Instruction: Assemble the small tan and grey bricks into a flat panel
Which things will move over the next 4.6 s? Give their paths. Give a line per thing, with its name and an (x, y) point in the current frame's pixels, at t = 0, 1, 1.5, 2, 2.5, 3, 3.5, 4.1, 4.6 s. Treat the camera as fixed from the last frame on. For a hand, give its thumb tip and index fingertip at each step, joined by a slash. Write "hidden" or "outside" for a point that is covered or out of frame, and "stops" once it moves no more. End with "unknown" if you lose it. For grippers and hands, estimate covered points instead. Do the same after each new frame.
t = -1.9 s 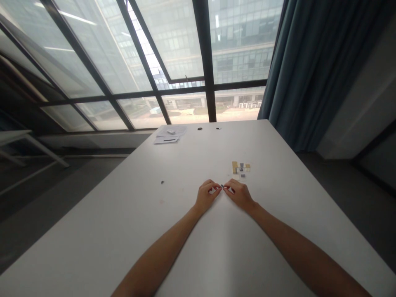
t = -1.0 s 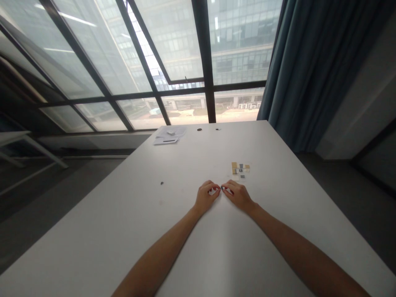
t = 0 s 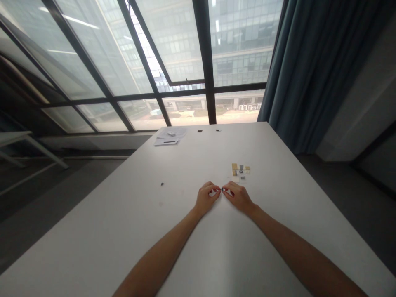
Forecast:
small dark grey brick: (222, 189) (222, 189) (222, 189) (222, 188) (223, 185) (249, 166) (248, 175) stops
right hand: (225, 191)/(222, 191) (225, 191)/(223, 191) (225, 191)/(223, 191) (225, 191)/(223, 191) (226, 187)/(224, 186) (251, 167)/(250, 165) (250, 177)/(249, 175) stops

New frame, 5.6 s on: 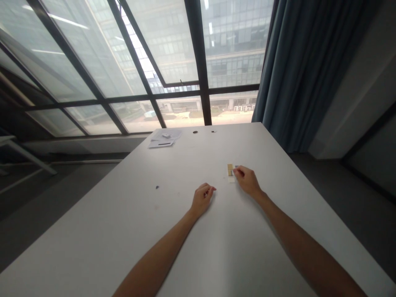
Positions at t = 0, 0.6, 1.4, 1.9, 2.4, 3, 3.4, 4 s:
small dark grey brick: (157, 187) (157, 187) (157, 187) (157, 187) (157, 187) (157, 189) (161, 187) (206, 189)
left hand: (213, 188)/(216, 191) (215, 191)/(218, 196) (216, 191)/(219, 196) (203, 180)/(207, 182) (159, 182)/(159, 179) (157, 190)/(158, 187) (161, 188)/(161, 188) (205, 191)/(206, 190)
right hand: (235, 170)/(235, 175) (220, 195)/(221, 198) (221, 195)/(222, 198) (221, 196)/(222, 198) (222, 197)/(223, 200) (222, 197)/(223, 200) (222, 196)/(223, 200) (221, 194)/(219, 192)

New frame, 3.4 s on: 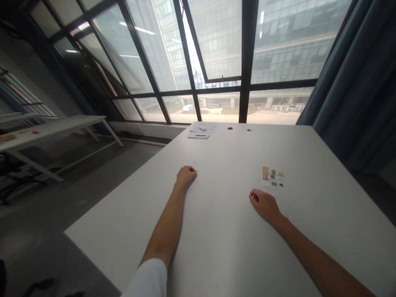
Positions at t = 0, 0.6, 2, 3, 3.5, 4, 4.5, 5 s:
small dark grey brick: (196, 172) (238, 184) (248, 192) (248, 191) (248, 192) (257, 181) (285, 179) (282, 184)
left hand: (195, 173)/(194, 173) (236, 186)/(237, 185) (245, 194)/(247, 193) (245, 194)/(247, 192) (245, 194)/(247, 192) (242, 186)/(243, 185) (237, 181)/(239, 184) (236, 181)/(238, 184)
right hand: (252, 196)/(252, 199) (252, 193)/(249, 191) (250, 194)/(248, 195) (251, 194)/(248, 195) (251, 194)/(248, 195) (260, 182)/(258, 183) (288, 181)/(286, 181) (286, 184)/(283, 185)

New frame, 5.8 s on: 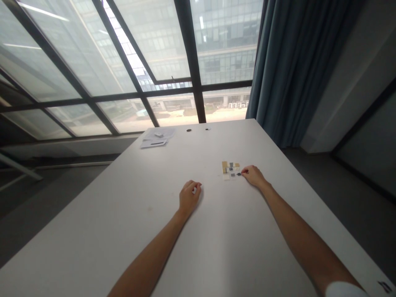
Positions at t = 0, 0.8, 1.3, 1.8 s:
left hand: (199, 185)/(201, 187) (198, 185)/(201, 187) (206, 191)/(208, 183) (208, 194)/(208, 184)
right hand: (243, 174)/(241, 174) (243, 174)/(241, 174) (253, 156)/(250, 152) (253, 170)/(255, 165)

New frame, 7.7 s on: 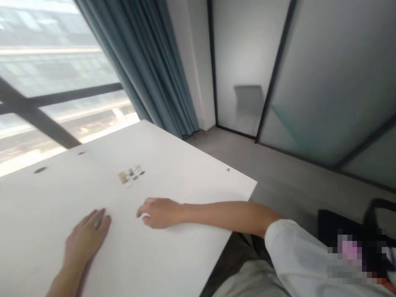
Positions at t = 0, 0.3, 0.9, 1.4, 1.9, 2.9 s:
left hand: (105, 217)/(104, 213) (108, 222)/(107, 215) (108, 230)/(110, 220) stops
right hand: (143, 221)/(138, 222) (145, 233)/(135, 239) (146, 229)/(137, 235) (148, 224)/(140, 230) (150, 227)/(142, 233) (150, 224)/(146, 230)

